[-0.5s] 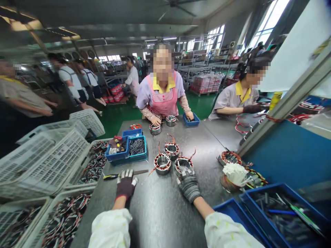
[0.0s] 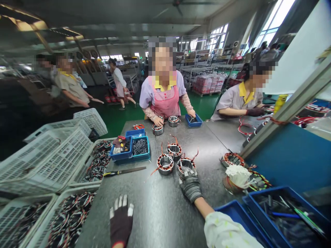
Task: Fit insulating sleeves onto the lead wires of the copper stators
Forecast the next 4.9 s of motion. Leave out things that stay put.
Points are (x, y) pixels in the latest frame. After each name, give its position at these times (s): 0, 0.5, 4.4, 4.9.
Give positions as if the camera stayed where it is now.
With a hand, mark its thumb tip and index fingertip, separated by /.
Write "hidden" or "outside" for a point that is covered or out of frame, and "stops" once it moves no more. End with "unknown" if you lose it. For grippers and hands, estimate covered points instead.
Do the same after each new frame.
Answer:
copper-wound stator: (165, 164) (165, 164) (165, 164) (139, 232)
copper-wound stator: (174, 151) (174, 151) outside hidden
copper-wound stator: (186, 167) (186, 168) (180, 198) hidden
left hand: (127, 208)/(125, 198) (125, 215)/(124, 203) unknown
right hand: (182, 178)/(181, 168) (181, 177)/(180, 169) (167, 213)/(165, 202) unknown

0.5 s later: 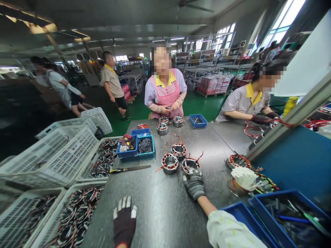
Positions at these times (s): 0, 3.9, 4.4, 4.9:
copper-wound stator: (170, 163) (170, 163) (144, 227) (146, 229)
copper-wound stator: (178, 151) outside hidden hidden
copper-wound stator: (191, 167) (184, 195) hidden hidden
right hand: (186, 176)/(184, 168) (171, 210)/(169, 200) unknown

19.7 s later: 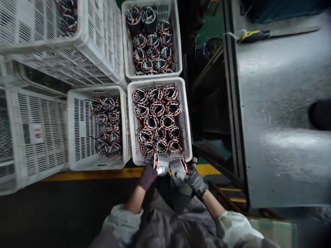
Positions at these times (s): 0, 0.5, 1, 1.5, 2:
copper-wound stator: (321, 115) (321, 115) (321, 115) outside (287, 135)

